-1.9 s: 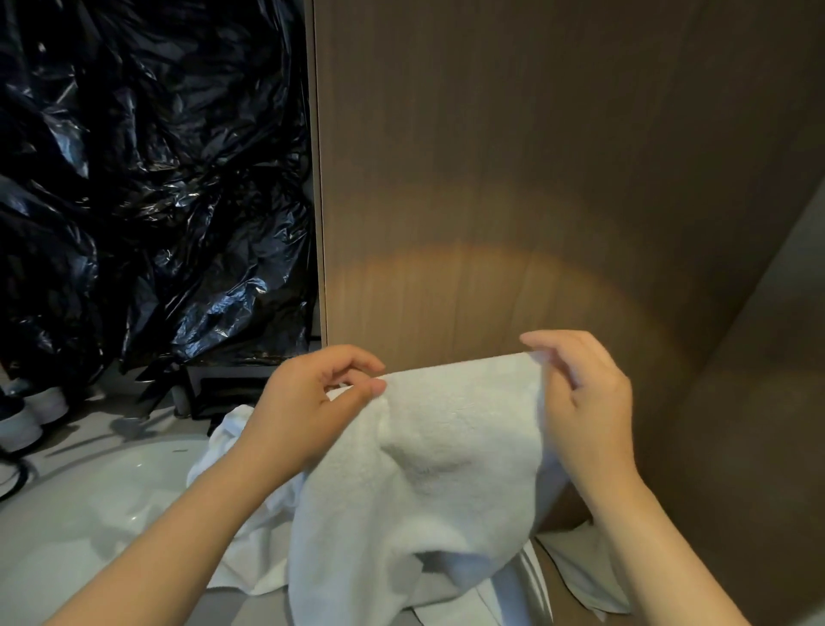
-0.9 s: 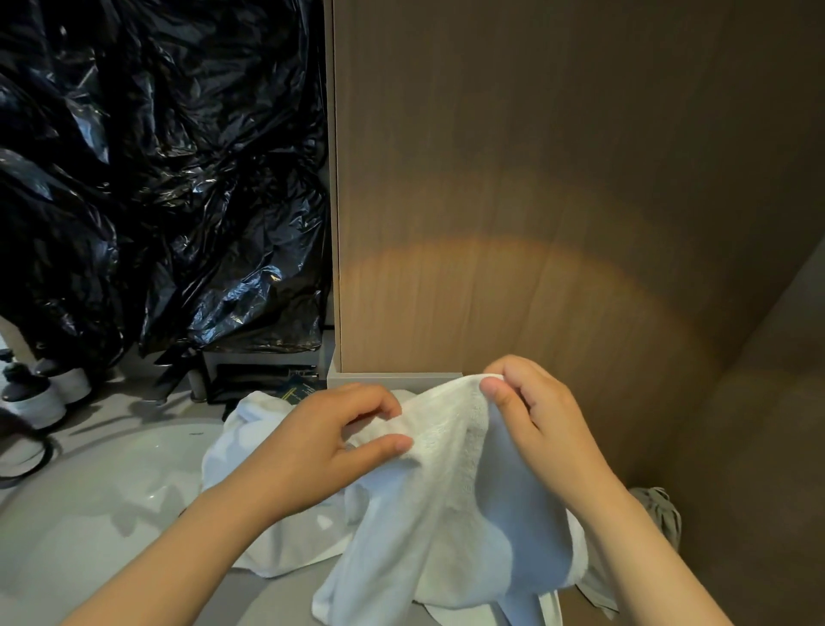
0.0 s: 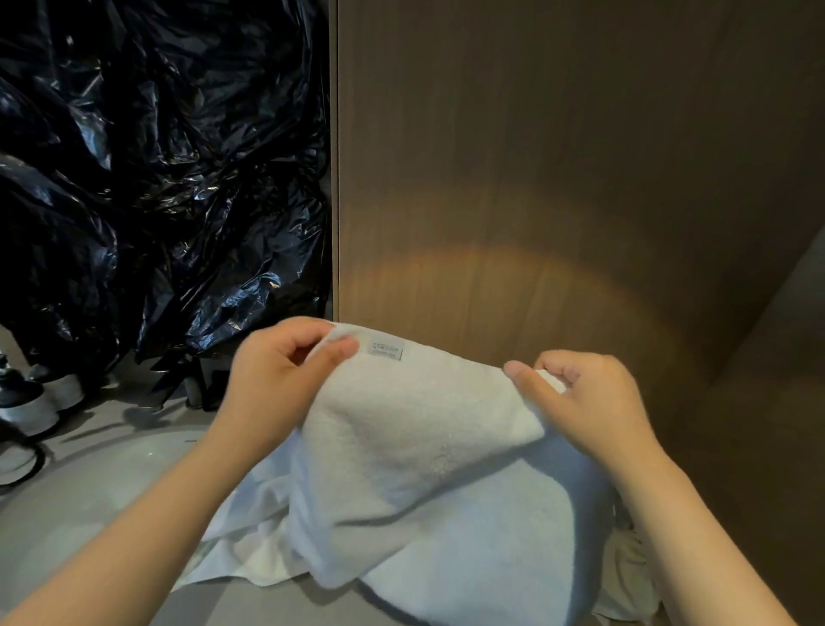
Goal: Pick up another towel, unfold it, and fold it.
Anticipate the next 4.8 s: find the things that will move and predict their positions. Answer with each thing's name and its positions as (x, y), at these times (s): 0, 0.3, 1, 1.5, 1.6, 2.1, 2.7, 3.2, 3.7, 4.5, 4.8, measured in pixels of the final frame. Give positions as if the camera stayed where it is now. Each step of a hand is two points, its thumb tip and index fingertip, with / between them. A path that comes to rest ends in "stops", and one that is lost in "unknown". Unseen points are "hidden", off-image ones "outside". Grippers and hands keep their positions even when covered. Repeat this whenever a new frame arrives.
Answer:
white hand towel: (445, 478) (424, 487) (435, 500) (453, 502) (458, 504) (466, 512) (480, 502) (441, 486) (454, 510) (457, 514) (454, 508)
left hand: (348, 340)/(353, 340) (380, 359)/(363, 338) (404, 414)/(403, 404) (409, 454)/(403, 443) (408, 454)/(404, 444) (428, 475)/(421, 475) (420, 505)/(376, 541) (362, 443)/(314, 448) (324, 460)/(338, 429) (347, 444)/(352, 462) (298, 433)/(307, 420)
right hand: (515, 365)/(546, 404) (491, 389)/(488, 391) (450, 348)/(462, 377) (486, 326)/(486, 356) (492, 324)/(503, 360) (502, 331)/(507, 364) (536, 322)/(535, 355) (571, 327)/(566, 357) (576, 367)/(568, 380) (578, 378)/(569, 390) (582, 375)/(572, 387)

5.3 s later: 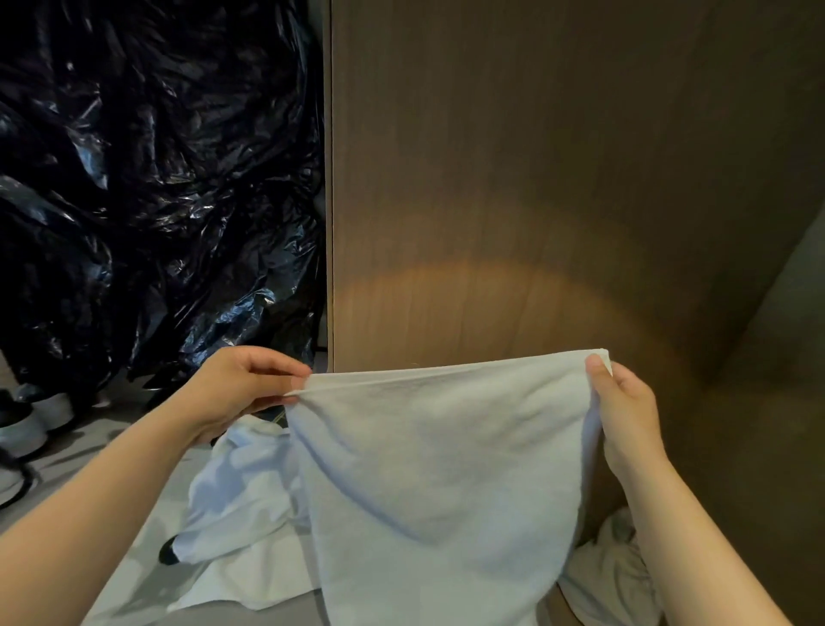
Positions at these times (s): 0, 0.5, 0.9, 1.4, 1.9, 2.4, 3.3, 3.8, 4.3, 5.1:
white hand towel: (445, 484) (444, 467) (448, 433) (434, 437) (434, 456) (414, 509) (395, 486) (371, 475) (382, 496) (375, 502)
left hand: (299, 388)/(307, 378) (307, 360)/(300, 365) (298, 302)/(284, 292) (273, 295)/(269, 289) (248, 294)/(250, 288) (277, 355)/(282, 354) (355, 362)/(351, 359) (387, 354)/(382, 344) (390, 372)/(376, 352) (396, 410)/(388, 366)
right hand: (591, 352)/(577, 374) (597, 335)/(588, 363) (613, 306)/(595, 321) (609, 303)/(590, 310) (645, 323)/(636, 328) (579, 379)/(572, 389) (469, 382)/(462, 364) (421, 397)/(416, 366) (401, 384)/(407, 380) (406, 371)/(415, 369)

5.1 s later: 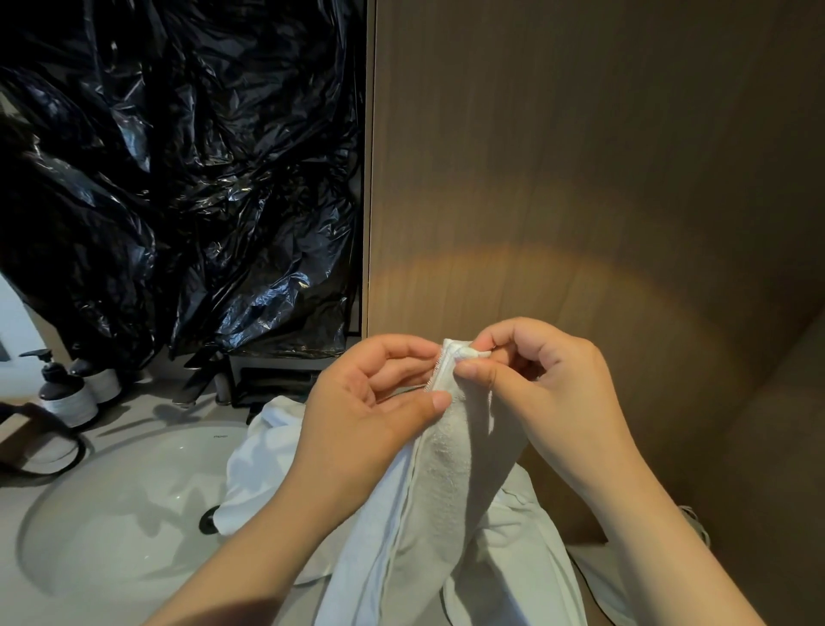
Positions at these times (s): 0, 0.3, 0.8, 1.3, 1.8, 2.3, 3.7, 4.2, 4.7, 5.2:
white hand towel: (425, 497) (418, 481) (406, 450) (444, 448) (436, 470) (472, 481) (513, 468) (521, 454) (515, 483) (453, 570)
left hand: (446, 402)/(438, 356) (425, 368)/(413, 331) (378, 344)/(365, 313) (382, 327)/(368, 309) (456, 341)/(436, 318) (434, 427)/(436, 428) (432, 503)/(414, 525) (427, 513)/(394, 534) (407, 513)/(382, 525) (352, 554)/(325, 559)
right hand: (457, 362)/(467, 360) (475, 380)/(479, 365) (517, 394)/(527, 403) (568, 330)/(581, 297) (501, 346)/(490, 299) (486, 311)/(484, 333) (593, 294)/(584, 307) (600, 292)/(594, 302) (604, 318)/(601, 333) (538, 422)/(546, 433)

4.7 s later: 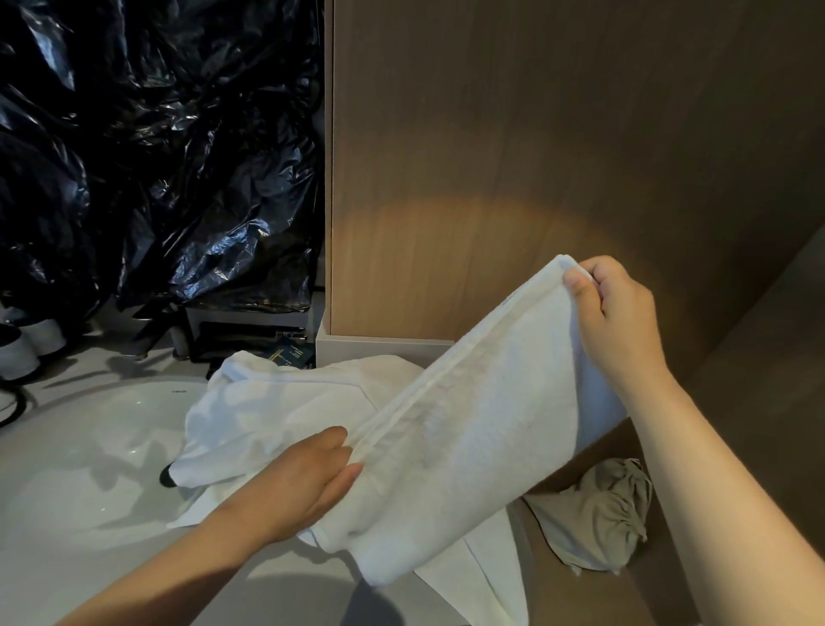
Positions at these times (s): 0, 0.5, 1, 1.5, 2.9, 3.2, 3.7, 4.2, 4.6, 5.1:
white hand towel: (470, 432) (410, 516) (406, 524) (407, 523) (389, 495) (366, 593) (363, 579) (367, 580) (364, 580) (384, 594)
left hand: (361, 461)/(338, 474) (311, 502)/(282, 507) (305, 536)/(287, 533) (301, 507)/(296, 516) (254, 443)/(258, 468) (236, 518)/(230, 537) (252, 506)/(251, 519) (290, 597)/(283, 547) (339, 552)/(333, 533) (468, 510)/(447, 483)
right hand: (569, 269)/(566, 285) (501, 377)/(508, 389) (494, 387)/(503, 394) (498, 393)/(508, 400) (525, 402)/(525, 428) (501, 477)/(509, 513) (496, 487)/(499, 509) (462, 539)/(490, 502) (497, 577)/(515, 569) (503, 617)/outside

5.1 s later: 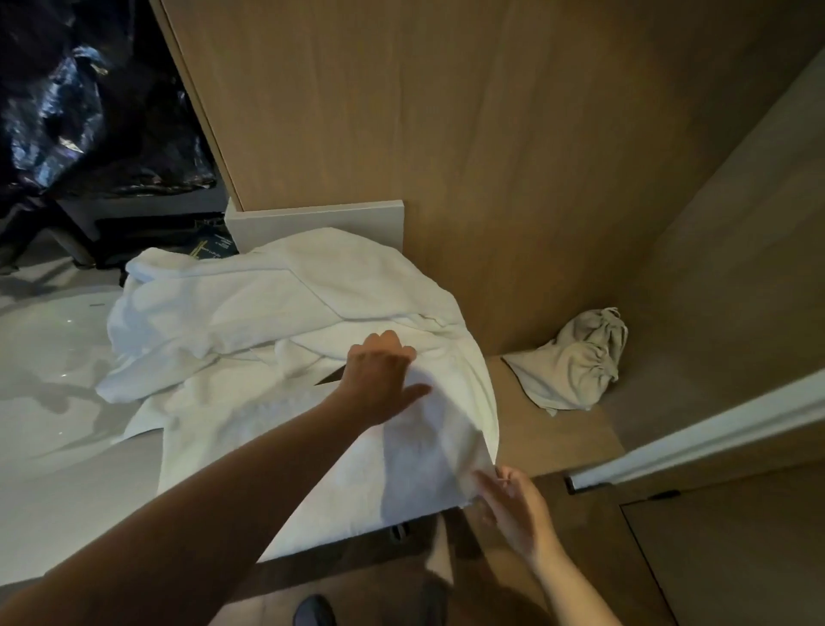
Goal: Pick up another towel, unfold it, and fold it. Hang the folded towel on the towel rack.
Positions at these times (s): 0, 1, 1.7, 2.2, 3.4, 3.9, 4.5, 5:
white hand towel: (348, 471) (386, 426) hidden hidden hidden hidden hidden hidden
left hand: (428, 384)/(406, 360) (419, 321)/(397, 335) unknown
right hand: (468, 473)/(477, 480) (535, 403)/(520, 400) unknown

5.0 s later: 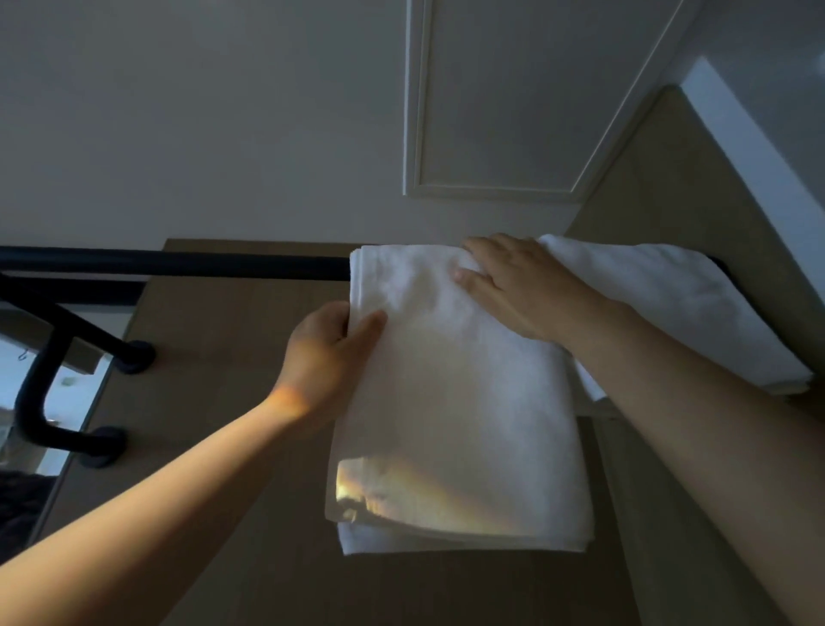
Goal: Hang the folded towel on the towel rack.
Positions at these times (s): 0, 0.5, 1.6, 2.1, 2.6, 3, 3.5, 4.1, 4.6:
white hand towel: (458, 400) (449, 395) (447, 330) (439, 342) (428, 310) (429, 324) (439, 332) (423, 319) (424, 323)
left hand: (375, 309)/(371, 339) (368, 302)/(365, 326) (384, 270)/(344, 261) (381, 323)/(383, 350) (374, 335)/(384, 352) (322, 321)/(365, 347) (348, 368)/(371, 377) (356, 424)/(367, 397) (332, 399)/(355, 395)
right hand: (460, 267)/(469, 256) (526, 340)/(534, 328) (513, 243)/(529, 249) (498, 313)/(529, 283) (490, 241)/(492, 250) (486, 305)/(492, 292) (497, 376)/(527, 303) (390, 383)/(380, 371) (405, 406)/(380, 380)

